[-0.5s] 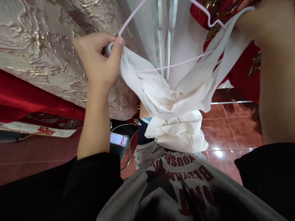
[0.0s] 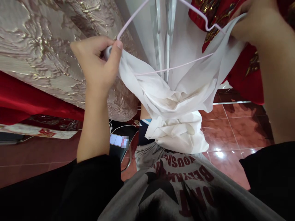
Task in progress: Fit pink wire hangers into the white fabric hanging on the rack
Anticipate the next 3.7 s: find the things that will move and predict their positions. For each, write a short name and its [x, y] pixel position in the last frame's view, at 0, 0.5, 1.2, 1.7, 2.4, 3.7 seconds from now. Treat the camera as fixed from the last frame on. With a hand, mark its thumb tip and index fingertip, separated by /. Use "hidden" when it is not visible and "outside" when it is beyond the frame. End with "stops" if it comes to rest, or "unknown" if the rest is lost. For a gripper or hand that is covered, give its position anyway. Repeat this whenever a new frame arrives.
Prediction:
left hand: [122, 46]/[124, 52] [125, 45]/[124, 54] [126, 47]/[128, 56] [127, 52]/[127, 54] [126, 65]/[121, 47] [100, 37]/[107, 34]
right hand: [230, 34]/[230, 31] [219, 34]/[226, 34] [226, 25]/[227, 13] [232, 26]/[216, 12] [167, 76]/[161, 63] [168, 79]/[163, 78]

